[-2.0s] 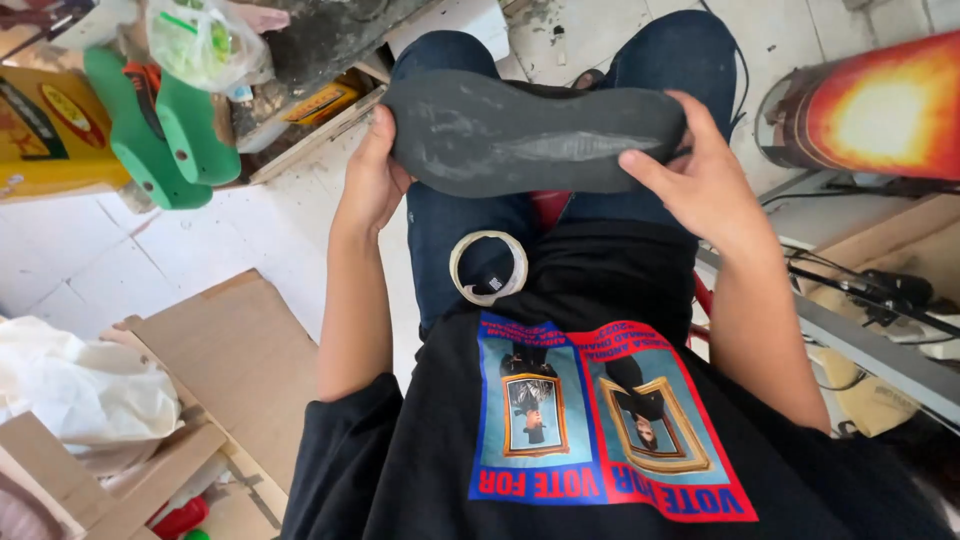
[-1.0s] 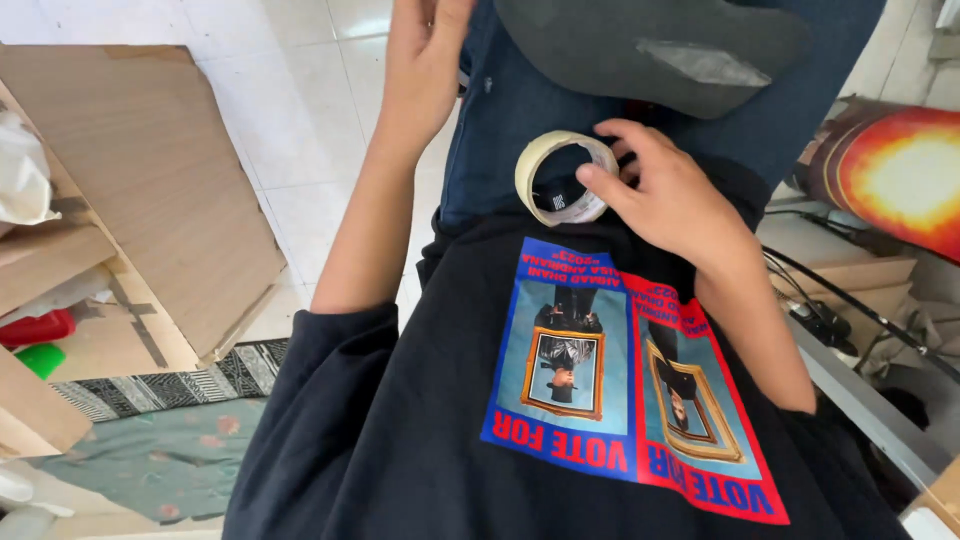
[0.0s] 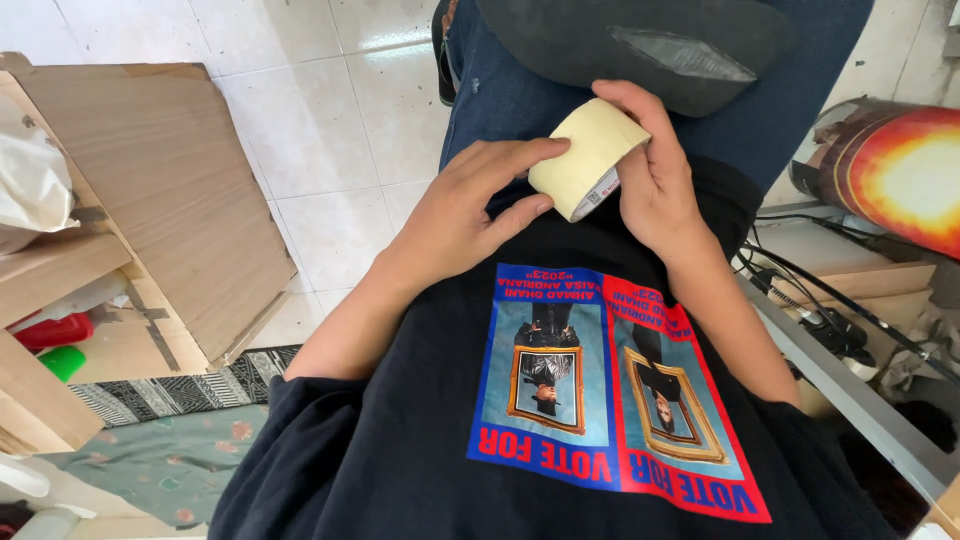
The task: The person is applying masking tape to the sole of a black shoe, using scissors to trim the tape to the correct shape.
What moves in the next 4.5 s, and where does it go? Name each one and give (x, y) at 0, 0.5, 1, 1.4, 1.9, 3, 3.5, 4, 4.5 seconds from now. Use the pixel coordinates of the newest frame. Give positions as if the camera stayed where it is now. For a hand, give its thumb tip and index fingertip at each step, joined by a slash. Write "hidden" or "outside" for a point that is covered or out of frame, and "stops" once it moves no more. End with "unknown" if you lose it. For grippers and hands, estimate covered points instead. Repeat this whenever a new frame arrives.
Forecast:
roll of masking tape: (588, 159) (594, 180) (581, 175) (578, 175) (569, 173) (567, 171) (568, 171) (570, 172) (625, 155)
left hand: (547, 204)/(562, 149) (565, 229)/(573, 164) (553, 195)/(558, 162) (544, 183)/(544, 178) (502, 160)/(506, 137) (535, 173)/(538, 165) (519, 148)/(514, 148) (522, 128)/(523, 117) (508, 174)/(547, 112)
right hand: (626, 134)/(604, 93) (618, 152)/(584, 122) (604, 143)/(583, 130) (602, 143)/(587, 124) (594, 143)/(576, 130) (586, 139)/(580, 127) (582, 144)/(573, 128) (601, 159)/(574, 117) (640, 158)/(626, 123)

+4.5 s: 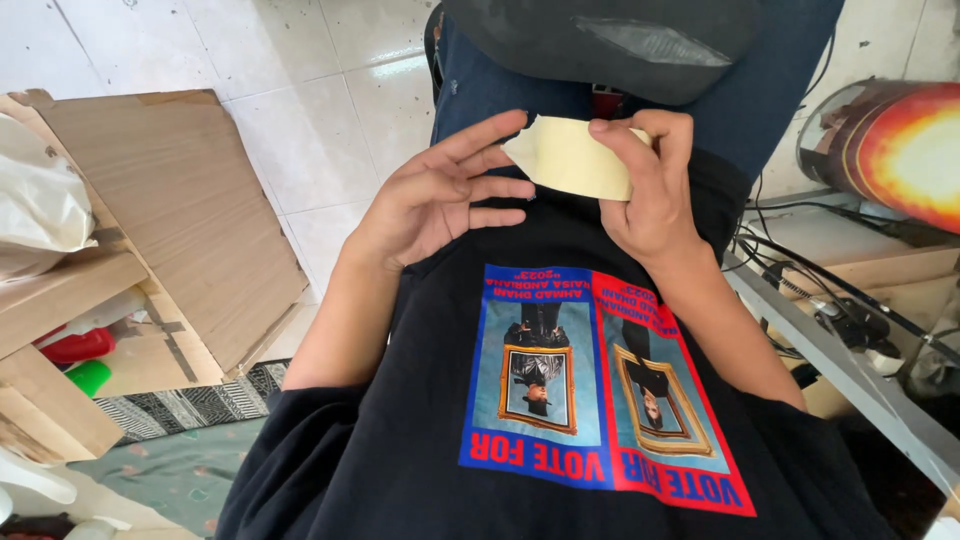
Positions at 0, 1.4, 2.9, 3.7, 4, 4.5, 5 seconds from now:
roll of masking tape: (593, 158) (642, 211) (770, 129) (753, 94) stops
left hand: (478, 183)/(516, 120) (580, 251)/(587, 244) outside/(543, 10) (547, 2)/(529, 7) stops
right hand: (613, 159)/(593, 126) (628, 227)/(642, 218) (751, 117)/(775, 157) (723, 82)/(769, 71) (715, 85)/(758, 87) (722, 88)/(758, 83) (719, 80)/(756, 87)

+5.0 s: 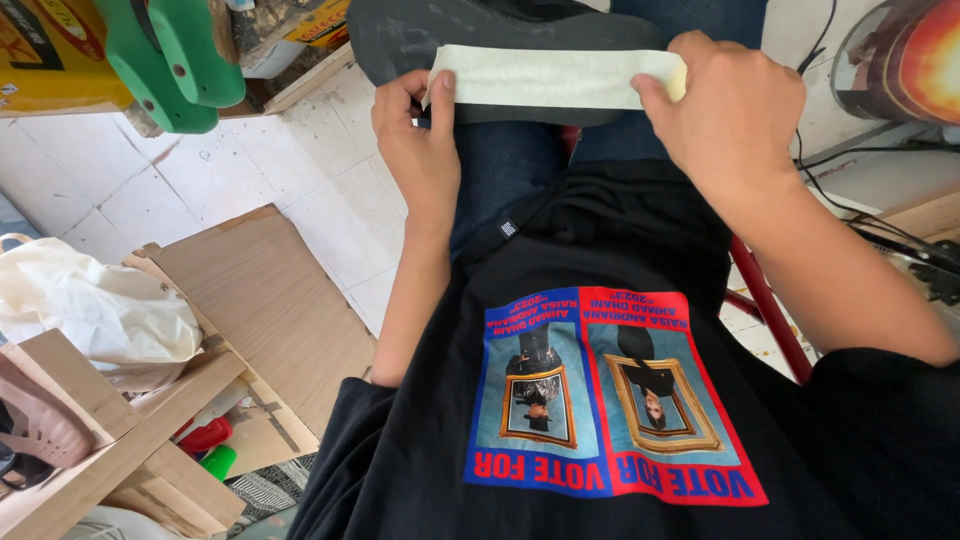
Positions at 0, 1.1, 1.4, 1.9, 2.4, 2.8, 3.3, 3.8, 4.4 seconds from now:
roll of masking tape: (678, 78) (704, 139) (696, 173) (655, 211) (704, 184) (744, 184) (856, 142) (861, 115) (851, 125)
left hand: (444, 78)/(440, 86) (408, 105)/(402, 106) (402, 133)/(386, 133) (286, 143)/(298, 153) (263, 117)/(267, 134) (213, 58)/(225, 74) (248, 59)/(261, 75) (292, 22)/(309, 49) (305, 30)/(325, 47)
right hand: (646, 77)/(684, 72) (664, 136)/(678, 109) (668, 191)/(667, 138) (677, 276)/(683, 193) (673, 208)/(715, 221) (780, 221)/(781, 183) (799, 153)/(856, 102) (824, 91)/(849, 61) (821, 102)/(838, 71)

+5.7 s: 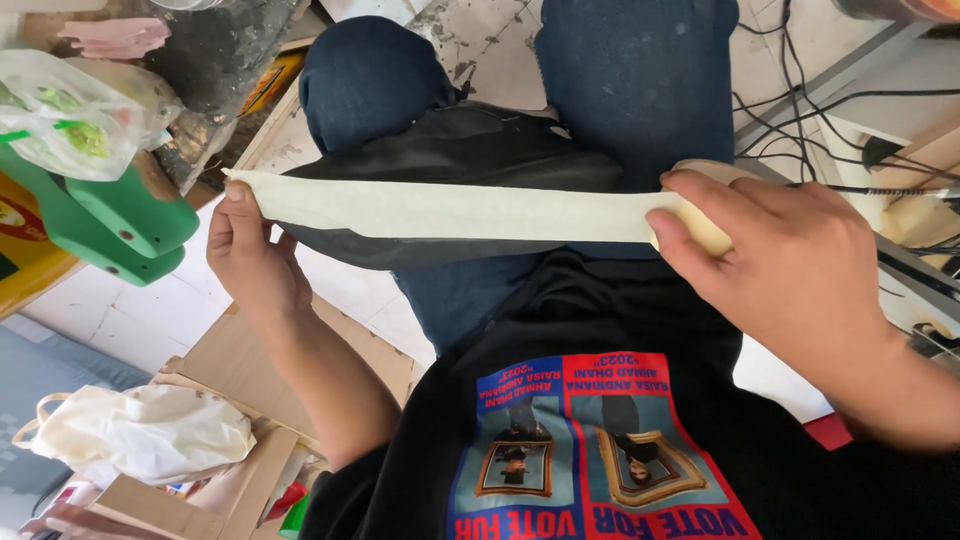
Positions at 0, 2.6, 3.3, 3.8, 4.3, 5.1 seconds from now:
black shoe: (450, 195) (427, 142) (437, 139) (440, 139) (444, 184) (440, 161)
roll of masking tape: (708, 207) (635, 107) (648, 107) (676, 103) (676, 166) (662, 145)
left hand: (235, 187)/(259, 198) (256, 128)/(260, 121) (259, 122)/(278, 106) (237, 156)/(249, 123) (248, 218)/(295, 178) (263, 200)/(288, 169)
right hand: (671, 207)/(683, 189) (606, 117)/(644, 97) (596, 138)/(615, 82) (600, 128)/(632, 56) (609, 162)/(644, 131) (599, 136)/(641, 91)

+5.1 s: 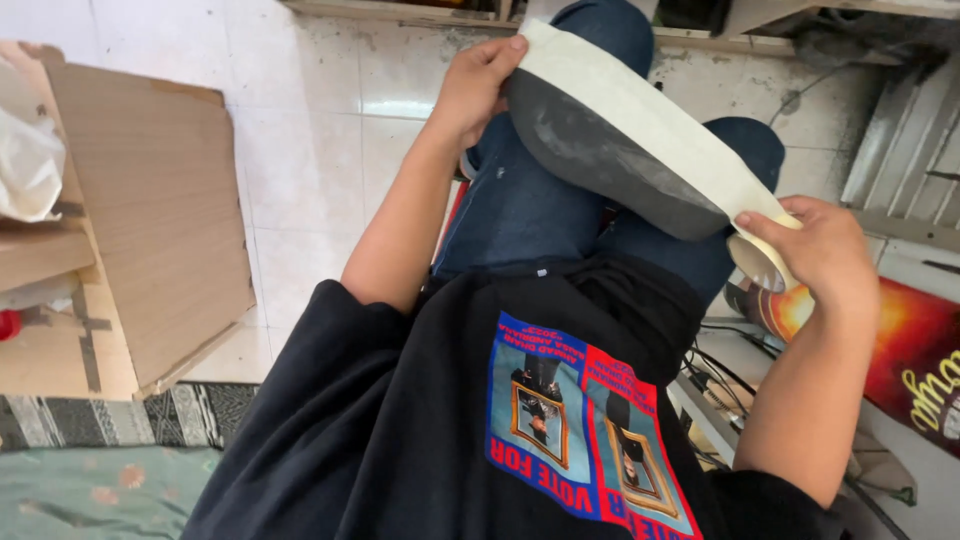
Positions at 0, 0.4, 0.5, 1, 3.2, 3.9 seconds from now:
black shoe: (618, 150) (665, 161) (631, 147) (609, 164) (726, 173) (717, 175)
roll of masking tape: (765, 252) (783, 254) (786, 238) (781, 269) (791, 269) (811, 286)
left hand: (524, 42)/(540, 47) (722, 148)/(755, 133) (749, 190)/(779, 155) (743, 238)/(723, 183) (806, 218)/(840, 149) (802, 247)/(864, 151)
right hand: (745, 217)/(769, 218) (748, 224)/(761, 219) (745, 224)/(759, 219) (751, 255)/(763, 242) (763, 246)/(768, 226) (799, 269)/(788, 256)

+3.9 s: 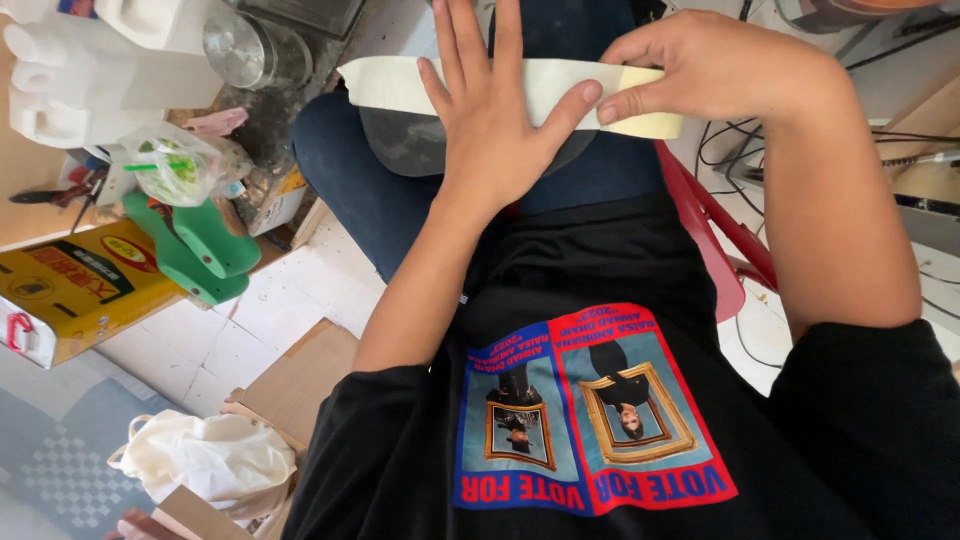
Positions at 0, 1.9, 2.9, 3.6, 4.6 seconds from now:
roll of masking tape: (645, 102) (638, 103) (641, 99) (646, 100) (678, 94)
red-handled scissors: hidden (53, 63) (547, 238) (573, 208) (588, 228)
left hand: (595, 85)/outside (38, 72)/(50, 33) (590, 282)/(553, 219) (591, 230)/(572, 183) (635, 302)/(585, 194)
right hand: (602, 113)/(601, 101) (609, 142)/(584, 97) (615, 138)/(569, 55) (617, 139)/(560, 22) (667, 149)/(640, 20)

